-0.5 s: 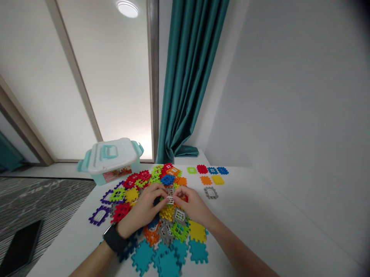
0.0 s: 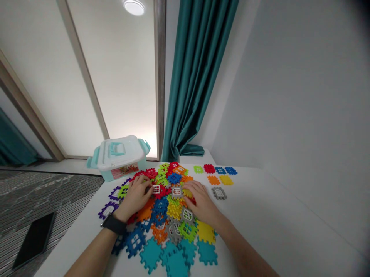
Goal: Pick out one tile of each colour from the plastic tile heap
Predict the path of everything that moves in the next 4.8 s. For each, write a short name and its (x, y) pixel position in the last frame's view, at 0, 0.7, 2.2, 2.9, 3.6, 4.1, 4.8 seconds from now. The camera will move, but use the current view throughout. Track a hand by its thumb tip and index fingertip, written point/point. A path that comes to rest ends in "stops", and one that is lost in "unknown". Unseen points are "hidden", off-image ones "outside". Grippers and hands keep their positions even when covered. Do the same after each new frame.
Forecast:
grey square tile with white window: hidden hidden (176, 205) (179, 210) (180, 208) (179, 199) (179, 196)
left hand: (153, 187)/(152, 191) (164, 197)/(168, 195) (170, 212)/(176, 194) (169, 206)/(174, 201) (175, 220)/(178, 202) (173, 207)/(175, 191) (173, 204)/(174, 190)
right hand: (186, 198)/(181, 191) (184, 199)/(179, 194) (186, 204)/(177, 199) (188, 206)/(185, 207) (185, 219)/(182, 204) (186, 208)/(178, 198) (188, 204)/(182, 197)

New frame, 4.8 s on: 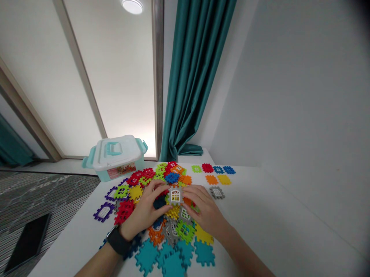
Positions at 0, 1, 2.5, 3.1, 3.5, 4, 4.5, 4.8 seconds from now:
grey square tile with white window: (176, 196) (177, 198) (177, 199) (193, 197) (221, 191) stops
left hand: (170, 204)/(171, 190) (169, 196)/(168, 205) (168, 208)/(171, 194) (183, 205)/(184, 192) (202, 197)/(201, 194) (213, 196)/(210, 189) stops
right hand: (186, 204)/(179, 197) (186, 195)/(187, 202) (181, 209)/(178, 199) (193, 205)/(190, 196) (221, 199)/(218, 191) (222, 197)/(219, 192) (220, 199)/(218, 194) (224, 199)/(218, 193)

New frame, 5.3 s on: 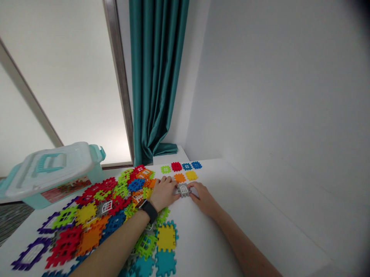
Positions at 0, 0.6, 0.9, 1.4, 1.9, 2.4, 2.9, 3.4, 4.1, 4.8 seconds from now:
red triangular tile: (165, 194) (165, 194) (165, 194) (165, 194) (165, 194) (165, 194) (165, 194) (163, 199) (152, 208) (148, 207)
left hand: (180, 195)/(177, 190) (179, 195)/(177, 189) (180, 195)/(177, 189) (180, 195)/(177, 188) (168, 198)/(168, 194) (135, 214)/(143, 207) (130, 214)/(136, 210) (131, 215)/(138, 211) (135, 217)/(140, 209) (134, 211)/(136, 216)
right hand: (192, 195)/(187, 190) (193, 195)/(190, 194) (193, 194)/(191, 194) (194, 194)/(192, 193) (191, 198)/(187, 199) (171, 209)/(167, 210) (171, 200)/(163, 198) (168, 202)/(162, 204) (153, 209)/(149, 210) (152, 209)/(149, 207)

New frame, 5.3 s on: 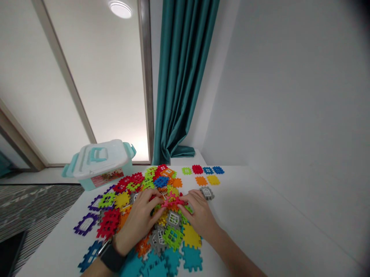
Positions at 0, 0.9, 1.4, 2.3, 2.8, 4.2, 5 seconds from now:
red triangular tile: (173, 202) (171, 201) (172, 204) (173, 202) (173, 199) (189, 203) (216, 211)
left hand: (163, 206)/(164, 205) (163, 205)/(161, 208) (162, 200)/(165, 204) (163, 202)/(164, 208) (161, 203)/(161, 205) (167, 211)/(171, 210) (207, 232)/(210, 219)
right hand: (179, 204)/(179, 204) (183, 203)/(178, 203) (183, 201)/(183, 207) (186, 202)/(180, 204) (183, 202)/(179, 201) (193, 207)/(190, 200) (217, 213)/(212, 206)

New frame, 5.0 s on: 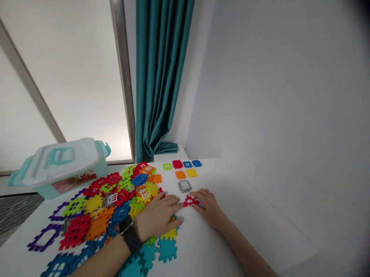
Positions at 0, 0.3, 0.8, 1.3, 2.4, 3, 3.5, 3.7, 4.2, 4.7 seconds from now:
second red triangular tile: (161, 192) (161, 192) (161, 192) (161, 192) (161, 192) (161, 192) (160, 196) (157, 197) (147, 203) (148, 197)
left hand: (182, 222)/(186, 210) (183, 224)/(186, 212) (183, 223)/(186, 212) (182, 222)/(184, 213) (137, 207)/(145, 202) (139, 208)/(145, 204) (138, 207)/(145, 204) (142, 209)/(146, 200) (143, 206)/(145, 206) (138, 198)/(139, 201)
right hand: (194, 203)/(190, 197) (195, 204)/(191, 202) (195, 204)/(191, 202) (197, 204)/(193, 200) (162, 196)/(158, 193) (168, 198)/(163, 198) (164, 201)/(161, 201) (161, 200)/(157, 200) (154, 206)/(149, 205) (160, 198)/(155, 196)

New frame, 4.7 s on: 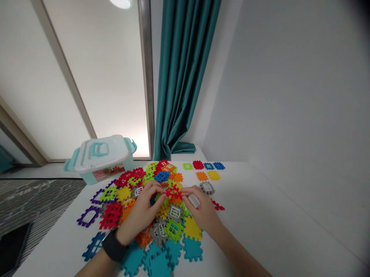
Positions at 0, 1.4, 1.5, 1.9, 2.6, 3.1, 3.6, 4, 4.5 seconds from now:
left hand: (164, 194)/(165, 197) (163, 194)/(166, 198) (163, 193)/(165, 199) (164, 193)/(161, 204) (164, 198)/(165, 200) (164, 201)/(166, 200) (164, 199)/(167, 199) (164, 192)/(163, 201) (165, 198)/(168, 199)
right hand: (185, 197)/(180, 194) (185, 195)/(182, 197) (185, 195)/(183, 198) (184, 195)/(186, 203) (185, 196)/(181, 196) (183, 198)/(178, 190) (182, 198)/(177, 192) (183, 193)/(180, 197) (183, 194)/(182, 197)

